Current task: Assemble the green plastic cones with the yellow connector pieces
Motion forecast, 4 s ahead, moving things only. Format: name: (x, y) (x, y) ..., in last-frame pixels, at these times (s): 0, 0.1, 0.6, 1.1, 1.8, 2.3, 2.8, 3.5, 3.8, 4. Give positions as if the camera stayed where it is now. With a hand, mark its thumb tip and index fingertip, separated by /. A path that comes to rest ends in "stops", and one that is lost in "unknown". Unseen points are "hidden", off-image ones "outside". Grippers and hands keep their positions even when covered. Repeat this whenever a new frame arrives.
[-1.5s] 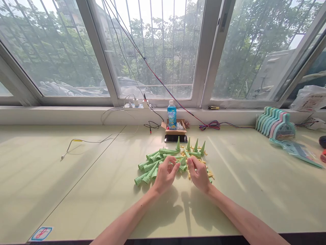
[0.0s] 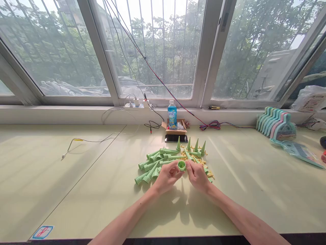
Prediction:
left hand: (186, 172)/(183, 172) (185, 171)/(184, 170) (176, 158)/(178, 170) (179, 161)/(179, 173) (183, 168)/(184, 169) (177, 159)/(175, 173) (181, 162)/(183, 177) (186, 172)/(177, 173) (188, 175)/(182, 173) (187, 173)/(182, 173)

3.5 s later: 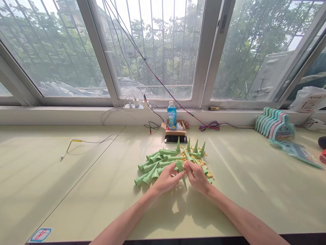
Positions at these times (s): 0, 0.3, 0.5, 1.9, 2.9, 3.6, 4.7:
green plastic cone: (182, 172) (180, 168) (180, 167) (181, 167) (182, 164) (180, 170) (185, 162)
left hand: (186, 173)/(177, 174) (188, 176)/(182, 174) (187, 174)/(182, 174) (180, 164)/(182, 174) (176, 160)/(179, 174) (180, 164)/(182, 174) (180, 163)/(181, 172)
right hand: (185, 164)/(188, 174) (185, 165)/(188, 175) (185, 165)/(188, 175) (187, 166)/(187, 172) (188, 161)/(192, 171) (186, 165)/(187, 172) (191, 160)/(193, 170)

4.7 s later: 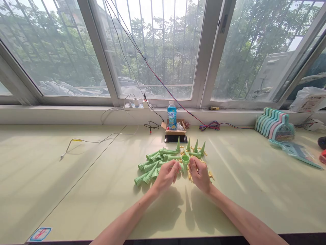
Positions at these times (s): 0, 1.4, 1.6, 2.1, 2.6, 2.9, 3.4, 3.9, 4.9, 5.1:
green plastic cone: (185, 162) (181, 165) (182, 165) (185, 162) (181, 169) (181, 170) (183, 169) (184, 164) (180, 169) (180, 169)
left hand: (180, 162)/(181, 171) (185, 171)/(184, 172) (184, 171)/(186, 169) (179, 161)/(180, 168) (180, 162)/(182, 180) (182, 165)/(179, 176) (187, 176)/(184, 171) (185, 169)/(183, 165) (178, 161)/(183, 179) (179, 162)/(184, 176)
right hand: (191, 160)/(193, 170) (186, 164)/(191, 173) (186, 163)/(190, 173) (191, 160)/(192, 170) (187, 166)/(187, 173) (187, 166)/(187, 173) (188, 164)/(192, 174) (190, 162)/(192, 172) (185, 167)/(185, 175) (186, 167)/(186, 174)

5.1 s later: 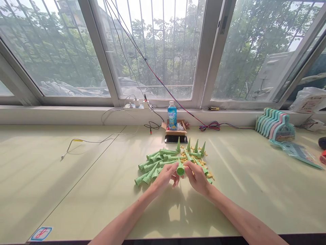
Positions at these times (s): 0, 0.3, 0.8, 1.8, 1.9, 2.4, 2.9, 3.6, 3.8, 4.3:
green plastic cone: (180, 169) (180, 167) (180, 164) (184, 164) (183, 164) (180, 168) (182, 171) (184, 163) (180, 164) (179, 168)
left hand: (179, 162)/(184, 176) (180, 163)/(182, 175) (183, 167)/(187, 164) (179, 162)/(177, 166) (177, 160)/(175, 167) (181, 162)/(181, 160) (183, 167)/(180, 161) (176, 160)/(179, 174) (175, 158)/(178, 183) (177, 161)/(182, 182)
right hand: (186, 167)/(186, 175) (186, 167)/(186, 173) (186, 166)/(189, 173) (189, 161)/(192, 171) (188, 161)/(191, 171) (185, 164)/(186, 172) (186, 165)/(189, 173) (189, 161)/(191, 171) (187, 164)/(187, 172) (186, 166)/(185, 173)

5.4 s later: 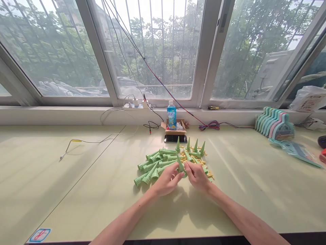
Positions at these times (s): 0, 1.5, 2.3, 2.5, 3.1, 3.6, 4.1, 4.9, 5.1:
left hand: (185, 173)/(186, 172) (180, 165)/(181, 177) (181, 165)/(180, 177) (182, 165)/(179, 173) stops
right hand: (185, 164)/(192, 173) (181, 172)/(186, 179) (179, 174)/(188, 181) (179, 174)/(187, 181) (178, 174)/(186, 182) (178, 175)/(186, 182) (179, 175)/(185, 181) (178, 174)/(184, 178) (182, 169)/(186, 175)

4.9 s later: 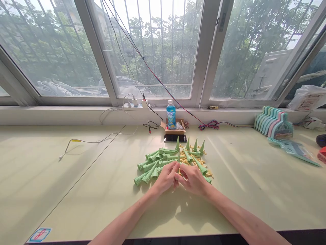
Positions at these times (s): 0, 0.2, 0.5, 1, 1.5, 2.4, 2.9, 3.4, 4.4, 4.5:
green plastic cone: (179, 165) (179, 167) (182, 171) (183, 169) (183, 171) (180, 182) stops
yellow connector valve: (180, 173) (181, 173) (186, 176) (186, 174) (187, 174) (184, 185) stops
small yellow connector piece: hidden hidden hidden hidden hidden hidden (189, 164) (189, 165) (182, 164) (181, 164)
left hand: (181, 165)/(179, 174) (181, 164)/(179, 173) (185, 170)/(186, 174) (183, 167)/(184, 173) (185, 173)/(183, 174) (182, 176)/(184, 174) (181, 170)/(181, 174) (182, 170)/(182, 175) (181, 170)/(182, 169) (182, 171)/(182, 170)
right hand: (177, 174)/(183, 177) (181, 168)/(185, 174) (184, 162)/(186, 167) (187, 159)/(191, 167) (185, 159)/(188, 167) (188, 163)/(190, 167) (191, 165)/(193, 170) (191, 164)/(193, 169) (184, 163)/(183, 166) (183, 165)/(183, 168)

